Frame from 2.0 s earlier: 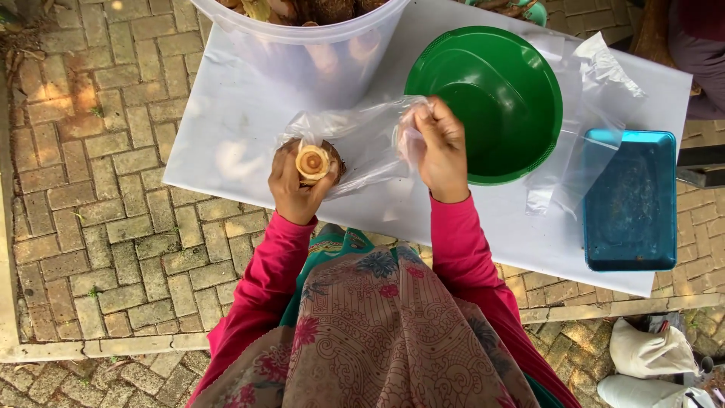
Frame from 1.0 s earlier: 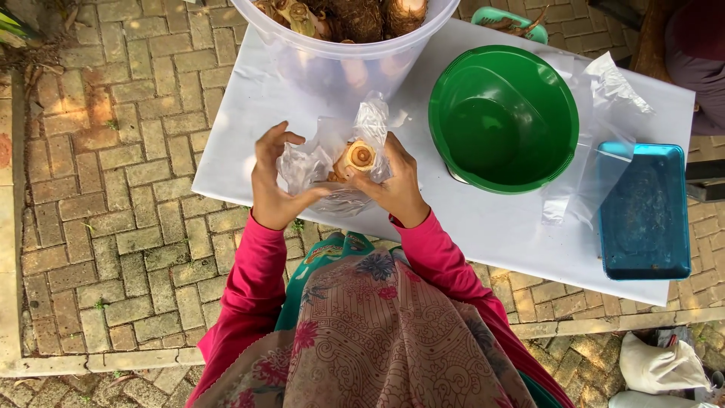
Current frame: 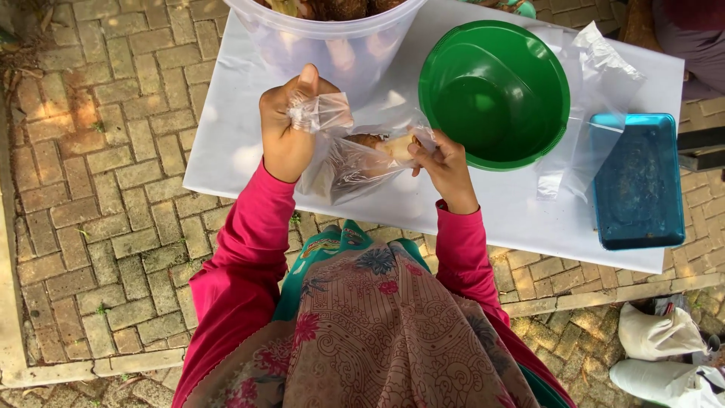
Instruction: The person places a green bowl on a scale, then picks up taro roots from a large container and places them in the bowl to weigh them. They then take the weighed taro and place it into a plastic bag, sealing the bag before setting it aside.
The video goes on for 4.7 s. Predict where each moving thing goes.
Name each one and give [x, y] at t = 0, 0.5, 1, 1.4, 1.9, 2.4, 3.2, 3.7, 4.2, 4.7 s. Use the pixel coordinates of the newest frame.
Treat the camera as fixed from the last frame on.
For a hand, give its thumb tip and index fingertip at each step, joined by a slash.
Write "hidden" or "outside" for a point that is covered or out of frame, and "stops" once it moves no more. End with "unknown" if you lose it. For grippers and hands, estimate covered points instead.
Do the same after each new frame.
taro root with short cut stem: [365, 156] [366, 168] [387, 179] [403, 183] [419, 187] [432, 191] [434, 179] stops
clear plastic bag: [351, 156] [361, 153] [354, 158] [413, 167] [454, 187] [450, 184] [428, 177] stops
left hand: [308, 77]/[332, 112] [262, 71]/[299, 88] [236, 73]/[281, 73] [400, 169]/[421, 149] [481, 200]/[497, 156] [507, 175]/[524, 178] [513, 214]/[497, 221] [523, 199]/[513, 204] [505, 214]/[524, 210] [498, 211]/[519, 207]
right hand: [414, 146]/[412, 132] [476, 126]/[462, 150] [469, 130]/[462, 136] [441, 164]/[444, 157] [471, 201]/[479, 190] [535, 214]/[535, 213] [535, 213]/[534, 205] [502, 224]/[498, 218] [488, 212]/[495, 200] [501, 215]/[504, 200]

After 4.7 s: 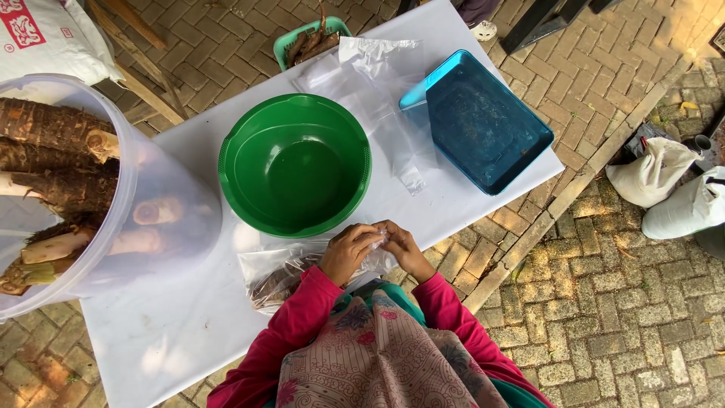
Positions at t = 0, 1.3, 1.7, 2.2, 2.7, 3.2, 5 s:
taro root with short cut stem: [283, 283] [314, 281] [245, 312] [124, 341] [109, 340] [85, 339] [114, 338]
clear plastic bag: [290, 274] [316, 273] [253, 302] [131, 333] [121, 332] [103, 331] [119, 330]
left hand: [370, 250]/[382, 236] [272, 280]/[256, 279] [201, 304]/[204, 306] [69, 311]/[63, 312] [109, 313]/[46, 326] [120, 320]/[47, 330] [176, 300]/[154, 293]
right hand: [383, 244]/[374, 232] [366, 255]/[373, 236] [309, 279]/[305, 271] [186, 342]/[185, 332] [109, 253]/[101, 247] [41, 191]/[39, 155] unknown

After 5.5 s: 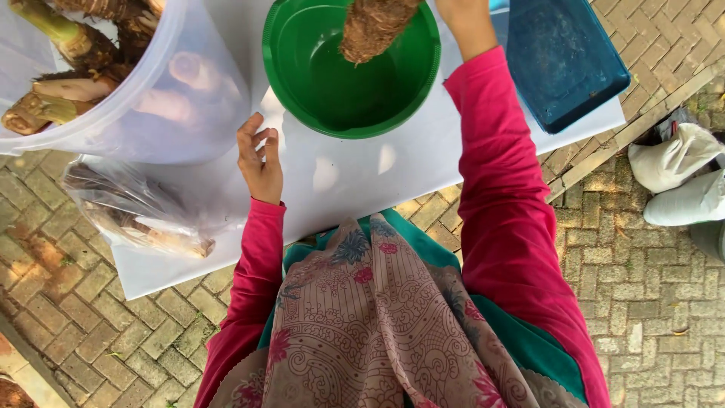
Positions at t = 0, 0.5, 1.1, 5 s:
taro root with long pale stem: hidden hidden [372, 66] [389, 69]
thick taro root with pinkish stem: outside outside outside [360, 46]
left hand: [273, 134]/[258, 119] [280, 132]/[259, 117] [313, 126]/[290, 110] [307, 185]/[301, 160]

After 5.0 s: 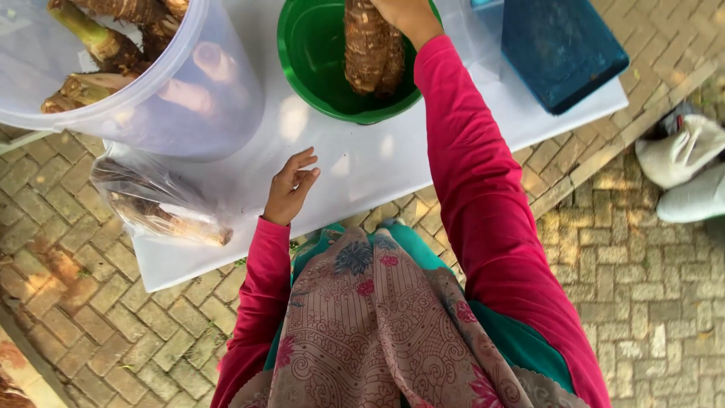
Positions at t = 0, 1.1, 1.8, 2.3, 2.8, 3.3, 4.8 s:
taro root with long pale stem: [392, 66] [392, 66] [392, 66] [392, 66] [387, 60] [389, 59] [424, 36]
thick taro root with pinkish stem: [365, 43] [349, 72] [357, 68] [357, 68] [357, 68] [350, 61] [339, 48]
left hand: [318, 173]/[312, 150] [354, 137]/[338, 114] [360, 144]/[328, 118] [354, 154]/[318, 132] [351, 113]/[324, 87] [363, 68]/[327, 43] [358, 58]/[316, 27]
right hand: outside [355, 28]/[366, 22] [436, 33]/[422, 32] [423, 19]/[425, 26] [368, 18]/[383, 11] [369, 38]/[383, 20] [413, 7]/outside

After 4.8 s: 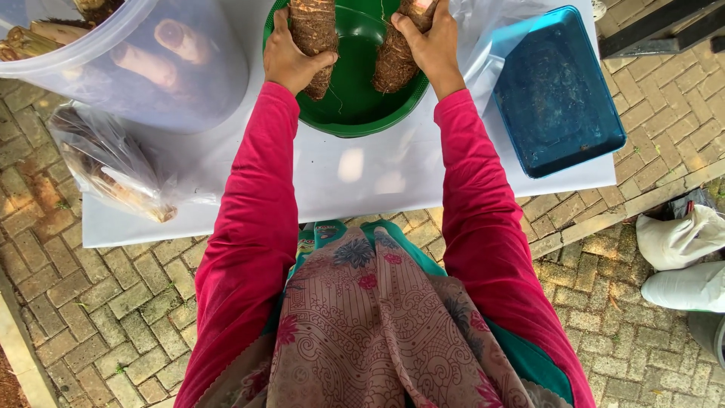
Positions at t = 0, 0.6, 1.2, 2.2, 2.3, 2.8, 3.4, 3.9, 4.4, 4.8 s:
taro root with long pale stem: [403, 48] [394, 42] [365, 65] [363, 65] [362, 65] [356, 57] stops
thick taro root with pinkish stem: [314, 40] [309, 34] [252, 74] [229, 127] [234, 128] [248, 132] [301, 47] [318, 51] [311, 60] [314, 54]
left hand: [333, 54]/[294, 12] [331, 49]/[289, 7] [285, 102]/[235, 62] [266, 150]/[220, 117] [270, 152]/[223, 118] [283, 156]/[236, 121] [320, 46]/[267, 21] [340, 57]/[290, 39] [333, 64]/[278, 47] [333, 65]/[276, 31]
right hand: [397, 16]/outside [397, 6]/outside [339, 40]/[357, 7] [330, 54]/[367, 5] [332, 54]/[369, 4] [356, 20]/[369, 1] [414, 18]/[407, 21] [462, 109]/[452, 112] [441, 106]/[432, 105] [426, 91]/[425, 87]

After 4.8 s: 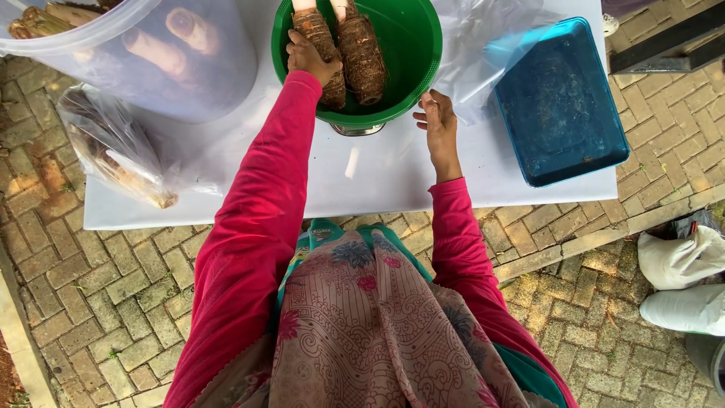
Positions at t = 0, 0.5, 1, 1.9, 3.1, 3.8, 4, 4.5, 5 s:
taro root with long pale stem: [361, 56] [361, 56] [361, 56] [354, 53] [484, 89] [455, 164] stops
thick taro root with pinkish stem: [321, 54] [315, 62] [315, 62] [313, 56] [260, 56] [270, 181] stops
left hand: [339, 66]/[285, 30] [328, 60]/[308, 46] [310, 58]/[300, 68] [332, 51]/[288, 31] [285, 73]/[220, 25] [269, 171]/[246, 167] [267, 171]/[248, 167] [273, 167]/[247, 166] [281, 163]/[250, 163]
right hand: [429, 97]/[429, 93] [422, 98]/[429, 91] [425, 103]/[427, 98] [335, 61]/[370, 28] [473, 93]/[499, 60] [435, 166]/[476, 149] [447, 149]/[483, 131] [382, 160]/[377, 129] [382, 157]/[377, 128]

